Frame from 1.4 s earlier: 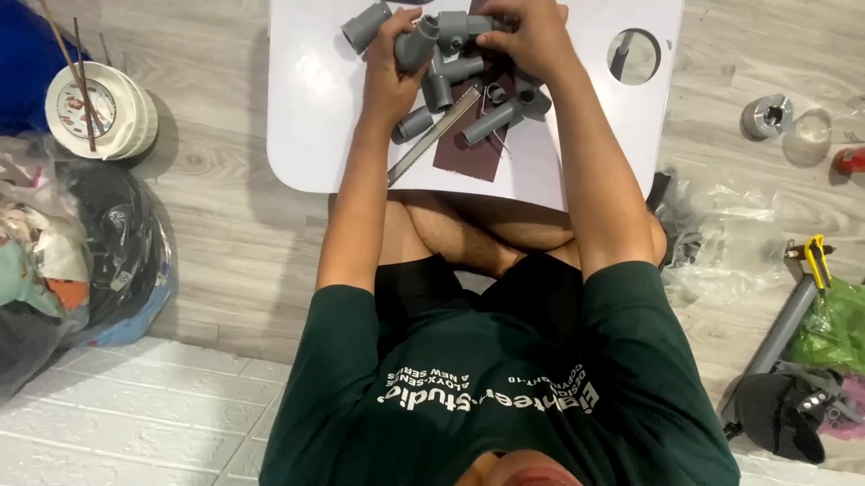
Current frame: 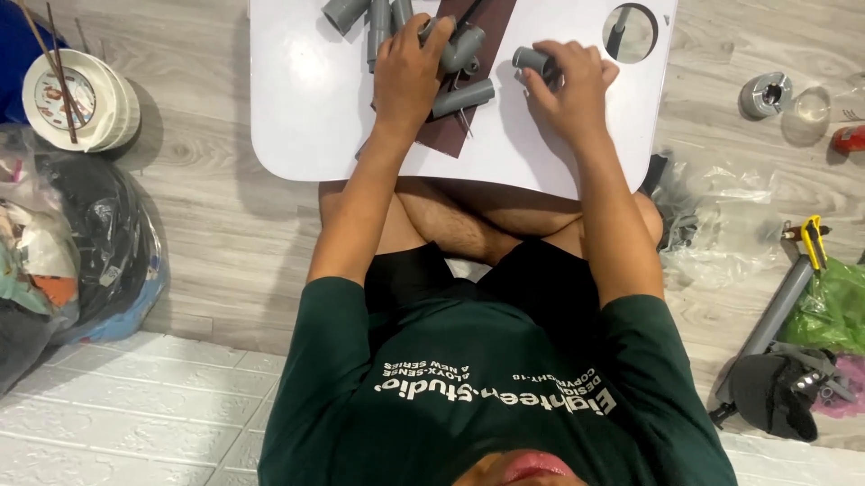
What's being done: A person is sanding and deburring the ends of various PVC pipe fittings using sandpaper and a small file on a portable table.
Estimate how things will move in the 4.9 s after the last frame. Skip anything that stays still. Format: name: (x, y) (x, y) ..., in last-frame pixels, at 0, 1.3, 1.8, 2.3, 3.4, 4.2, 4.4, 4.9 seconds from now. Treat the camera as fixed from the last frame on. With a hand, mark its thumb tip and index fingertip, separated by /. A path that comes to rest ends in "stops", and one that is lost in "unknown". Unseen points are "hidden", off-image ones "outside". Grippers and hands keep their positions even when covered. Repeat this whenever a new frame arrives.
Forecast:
short grey PVC pipe: hidden (501, 31) (517, 26) (517, 26) (517, 26) (474, 81) (479, 73) (494, 57)
grey PVC elbow fitting: (535, 62) hidden (558, 84) stops
grey PVC pipe with metal pin and spring: (464, 97) (464, 97) (464, 97) (469, 127) hidden hidden hidden hidden
grey PVC tee fitting: (458, 49) (444, 34) (444, 34) (445, 37) (436, 35) (435, 32) (436, 31) (429, 30)
left hand: (420, 59)/(444, 26) (450, 61)/(439, 20) (439, 64)/(440, 21) (448, 63)/(437, 24) (451, 61)/(442, 26) (446, 55)/(446, 30) (450, 57)/(450, 18) (446, 49)/(415, 10)
right hand: (523, 72)/(531, 47) (493, 46)/(496, 17) (452, 119)/(451, 60) (462, 140)/(468, 107) unknown

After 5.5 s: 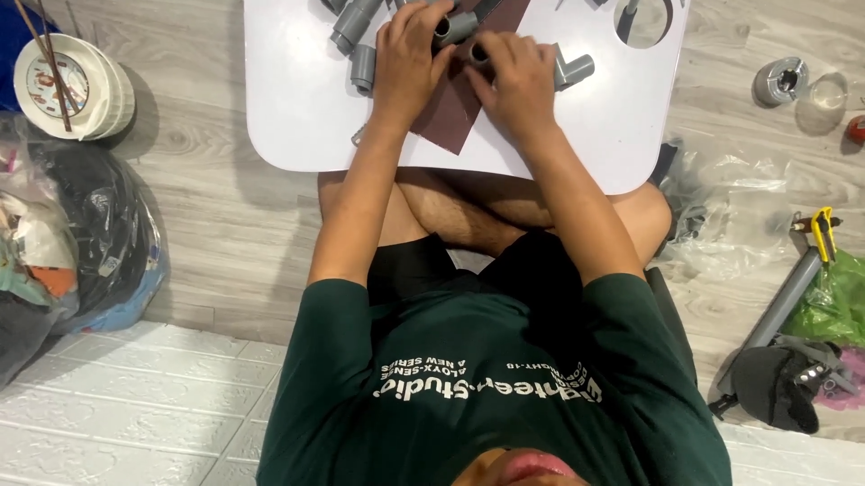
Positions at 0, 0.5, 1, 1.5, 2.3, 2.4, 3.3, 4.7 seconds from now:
short grey PVC pipe: (481, 55) (457, 102) (463, 102) (487, 79) (480, 94) (467, 106) (470, 96) (478, 81)
left hand: (453, 49)/(450, 5) (457, 40)/outside (455, 38)/outside (455, 39)/outside (455, 39)/outside stops
right hand: (469, 69)/(474, 41) (462, 110)/(450, 82) (458, 106)/(457, 81) (469, 86)/(478, 67) (466, 98)/(473, 81) (453, 112)/(459, 85) (455, 103)/(462, 80) (457, 94)/(468, 74)

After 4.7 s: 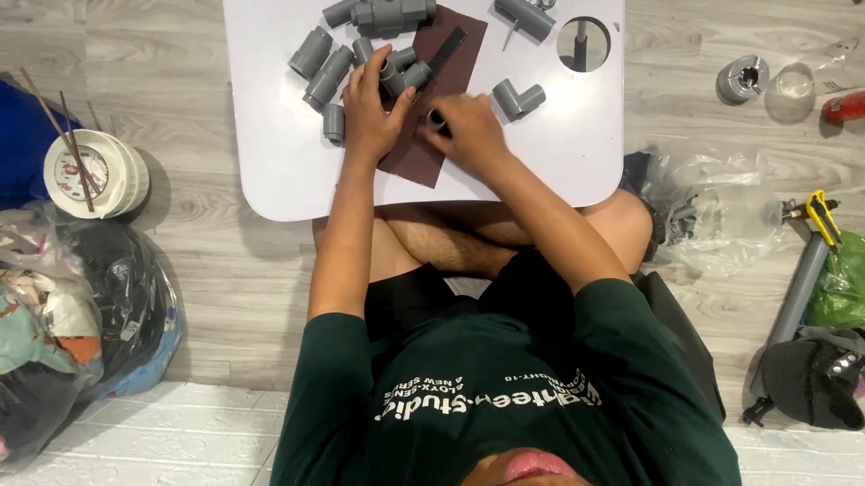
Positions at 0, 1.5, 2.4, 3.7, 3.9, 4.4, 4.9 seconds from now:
short grey PVC pipe: (437, 120) (433, 157) (426, 134) (421, 145) (429, 118) (423, 133) (424, 142)
right hand: (425, 133)/(432, 115) (422, 165)/(436, 145) (419, 149)/(419, 123) (419, 156)/(422, 128) (424, 137)/(431, 113) (420, 151)/(428, 126) (421, 153)/(434, 134)

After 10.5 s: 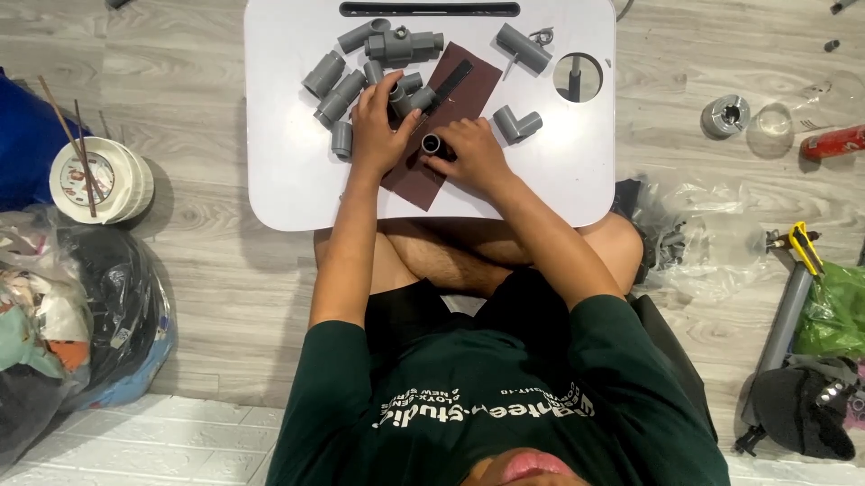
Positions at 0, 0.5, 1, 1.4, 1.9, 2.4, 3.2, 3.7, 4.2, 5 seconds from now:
short grey PVC pipe: (432, 144) (425, 164) (424, 156) (422, 163) (422, 163) (421, 168) (438, 127) (452, 109) (449, 111) (435, 134)
right hand: (424, 160)/(433, 139) (420, 177)/(429, 158) (416, 178)/(424, 153) (416, 180)/(422, 157) (418, 180)/(424, 156) (416, 186)/(423, 162) (441, 143)/(434, 108) (441, 119)/(447, 97) (437, 119)/(445, 95) (433, 131)/(438, 111)

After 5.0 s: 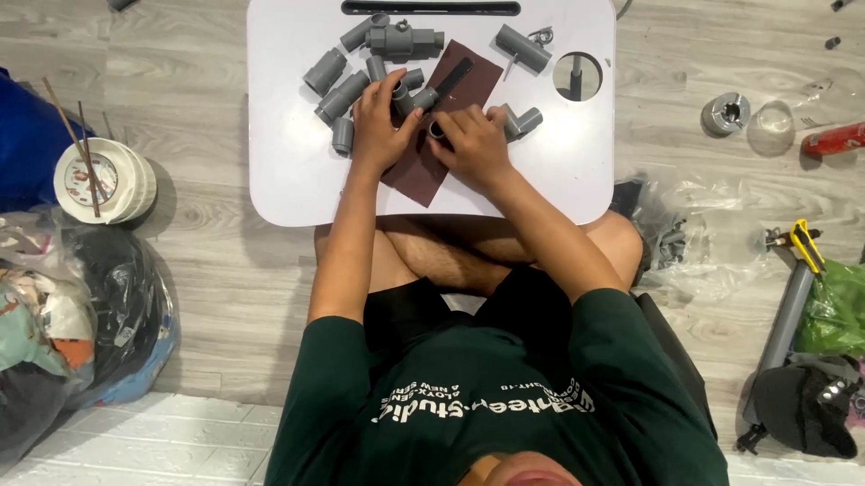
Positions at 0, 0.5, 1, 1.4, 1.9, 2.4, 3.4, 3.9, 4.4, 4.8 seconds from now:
short grey PVC pipe: (438, 130) (456, 107) (444, 118) (452, 112) (442, 133) (454, 117) (453, 119) (462, 124) (443, 140) (445, 141)
right hand: (436, 127)/(441, 107) (442, 115)/(455, 95) (438, 124)/(444, 105) (443, 117)/(450, 98) (438, 131)/(441, 115) (443, 123)/(451, 102) (445, 120)/(454, 110) (450, 120)/(462, 119) (432, 137)/(445, 125) (432, 137)/(445, 128)

